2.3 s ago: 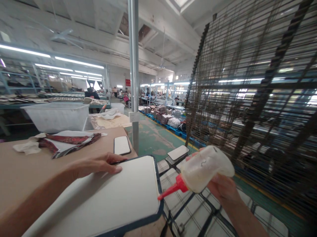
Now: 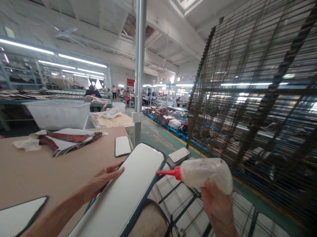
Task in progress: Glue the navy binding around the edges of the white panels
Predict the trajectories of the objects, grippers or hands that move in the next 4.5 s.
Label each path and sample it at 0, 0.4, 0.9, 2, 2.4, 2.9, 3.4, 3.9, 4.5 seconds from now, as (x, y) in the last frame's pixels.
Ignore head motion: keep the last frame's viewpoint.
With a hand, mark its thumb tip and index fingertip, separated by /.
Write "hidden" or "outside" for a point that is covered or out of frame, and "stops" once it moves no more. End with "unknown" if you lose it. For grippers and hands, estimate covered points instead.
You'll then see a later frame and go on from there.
long white panel with navy binding: (121, 195) (117, 197) (119, 195) (119, 198) (121, 197) (121, 192) (123, 179) (131, 180) (129, 176)
translucent glue squeeze bottle: (207, 174) (200, 175) (193, 177) (189, 184) (190, 187) (187, 195) (196, 173) (205, 150) (180, 181)
red nozzle cap: (175, 173) (169, 177) (163, 181) (158, 192) (157, 199) (153, 210) (167, 178) (179, 149) (155, 194)
left hand: (127, 169)/(129, 163) (126, 168)/(127, 163) (126, 165)/(128, 160) (131, 155)/(133, 155) (131, 153)/(133, 154) (130, 149)/(132, 151) (124, 148)/(126, 148) (129, 165)/(130, 160) (124, 164)/(121, 161)
right hand: (207, 177)/(215, 163) (201, 177)/(205, 165) (196, 178)/(199, 164) (190, 187)/(195, 167) (190, 192)/(194, 173) (187, 200)/(191, 179) unknown

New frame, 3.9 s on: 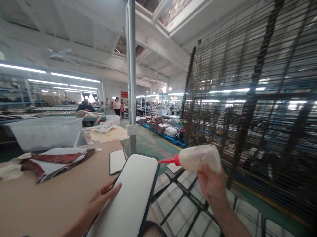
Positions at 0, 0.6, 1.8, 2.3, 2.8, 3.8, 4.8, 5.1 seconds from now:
long white panel with navy binding: (128, 201) (125, 196) (126, 206) (125, 202) (124, 204) (120, 214) (118, 209) (119, 206)
translucent glue squeeze bottle: (199, 159) (178, 195) (168, 185) (160, 198) (153, 209) (166, 168) (161, 168) (162, 164)
red nozzle cap: (175, 161) (153, 215) (147, 195) (138, 216) (129, 232) (148, 175) (143, 175) (144, 169)
left hand: (124, 184)/(126, 177) (119, 183)/(116, 179) (118, 196)/(114, 183) (120, 187)/(116, 174) (119, 188)/(114, 174) (115, 194)/(115, 180) (111, 192)/(112, 179) (113, 191)/(115, 177)
right hand: (202, 160)/(205, 149) (187, 192)/(184, 172) (169, 190)/(173, 177) (164, 195)/(167, 180) (155, 202)/(161, 184) (168, 166)/(170, 158) (162, 172)/(168, 164) (161, 168)/(168, 161)

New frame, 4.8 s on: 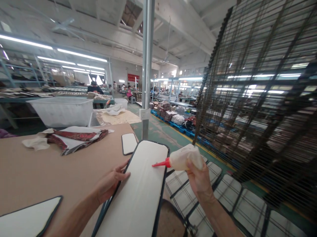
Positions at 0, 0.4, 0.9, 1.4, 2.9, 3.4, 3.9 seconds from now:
long white panel with navy binding: (139, 190) (140, 187) (137, 184) (156, 184) (165, 167) stops
translucent glue squeeze bottle: (186, 158) (186, 154) (171, 189) (187, 190) hidden hidden (214, 178)
red nozzle cap: (166, 163) (166, 157) (150, 206) (167, 197) hidden hidden (209, 174)
left hand: (132, 174)/(130, 161) (134, 174)/(133, 160) (133, 169)/(132, 157) (153, 173)/(148, 160) (167, 158)/(168, 158) (164, 159)/(164, 157) (167, 161)/(167, 161)
right hand: (188, 163)/(192, 155) (187, 158)/(191, 151) (175, 180)/(178, 168) (192, 189)/(195, 177) unknown

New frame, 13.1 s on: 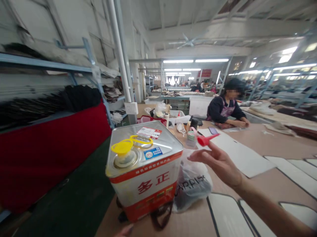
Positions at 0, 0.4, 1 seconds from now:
translucent glue squeeze bottle: hidden (129, 209) (124, 198)
red nozzle cap: (205, 140) (135, 118) (124, 121)
right hand: (199, 152)/(197, 147) (126, 155)/(131, 123) (118, 153)/(120, 122)

